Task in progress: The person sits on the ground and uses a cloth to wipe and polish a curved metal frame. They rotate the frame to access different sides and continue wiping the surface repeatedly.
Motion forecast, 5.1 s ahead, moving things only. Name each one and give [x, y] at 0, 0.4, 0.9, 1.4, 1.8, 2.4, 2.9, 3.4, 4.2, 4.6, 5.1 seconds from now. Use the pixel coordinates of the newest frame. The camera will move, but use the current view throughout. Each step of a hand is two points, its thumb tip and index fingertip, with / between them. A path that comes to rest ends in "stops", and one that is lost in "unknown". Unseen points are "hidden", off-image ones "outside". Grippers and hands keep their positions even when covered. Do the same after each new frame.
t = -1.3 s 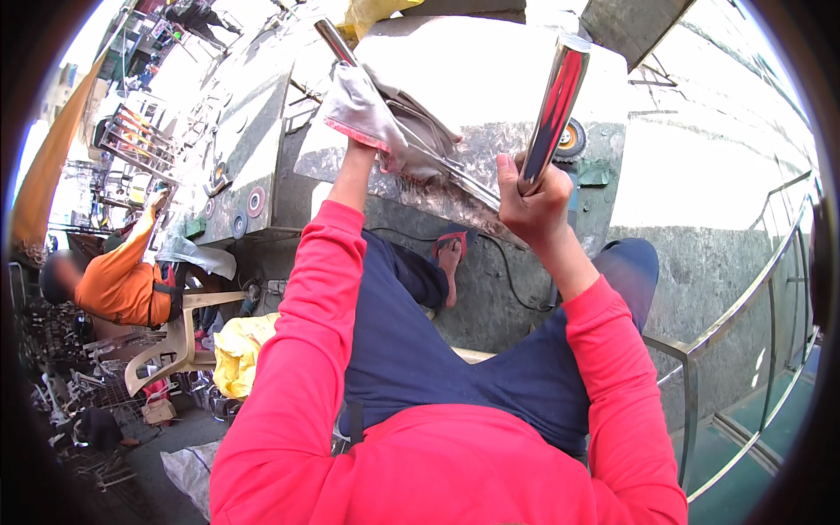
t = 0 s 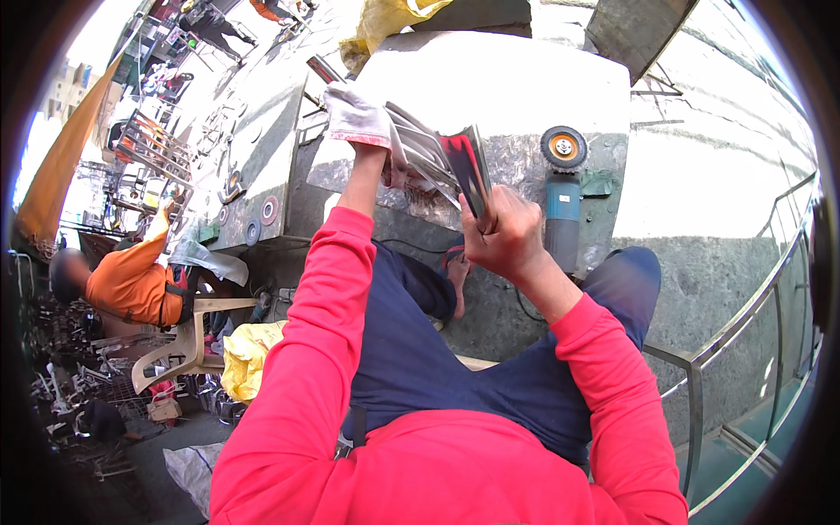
curved shiny metal frame: [440, 177] [437, 173] [443, 188] [438, 180] [477, 189] [501, 163] [498, 166] [496, 165] stops
white cloth with pink trim: [367, 125] [367, 123] [370, 135] [381, 124] [400, 104] [406, 112] [400, 123] [396, 124] [393, 128] stops
left hand: [372, 104]/[360, 96] [383, 97]/[371, 88] [391, 113]/[375, 104] [388, 100]/[373, 96] [396, 95]/[390, 87] [400, 91]/[398, 91] [393, 104]/[385, 101] [388, 100]/[386, 104] stops
right hand: [468, 203]/[487, 214] [467, 202]/[486, 214] [461, 238]/[465, 230] [462, 232]/[472, 233] [511, 174]/[524, 184] outside unknown

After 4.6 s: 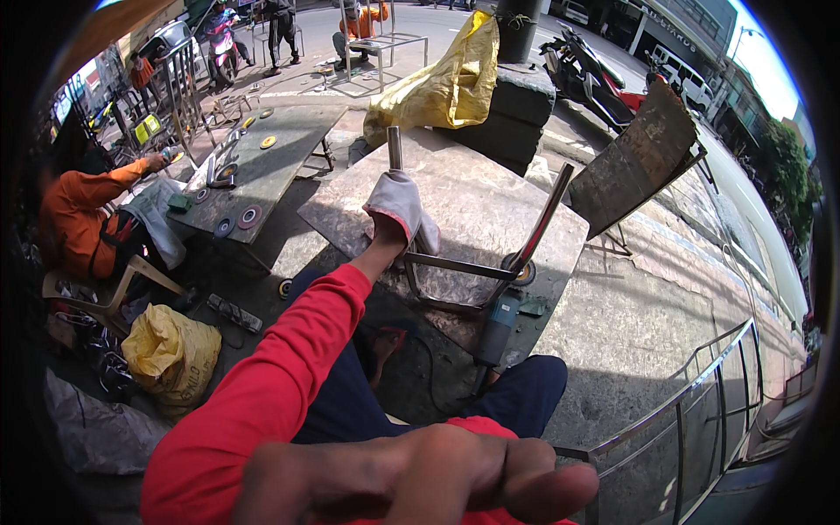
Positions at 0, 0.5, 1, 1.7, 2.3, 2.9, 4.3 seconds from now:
curved shiny metal frame: [458, 266] [458, 267] [459, 268] [444, 281] [427, 285] [421, 288] [417, 290]
white cloth with pink trim: [398, 205] [397, 205] [394, 211] [369, 242] [347, 210] [362, 241] [365, 249]
left hand: [403, 182]/[402, 187] [403, 185]/[398, 186] [406, 194]/[399, 194] [383, 214]/[378, 213] [353, 175]/[362, 178] [359, 211]/[362, 219] [364, 223]/[362, 216]
right hand: [569, 454]/outside [566, 456]/outside [420, 244]/[437, 243] [436, 287]/[456, 285] [433, 298]/[441, 301] [427, 303]/[432, 305] [424, 316]/[427, 312]

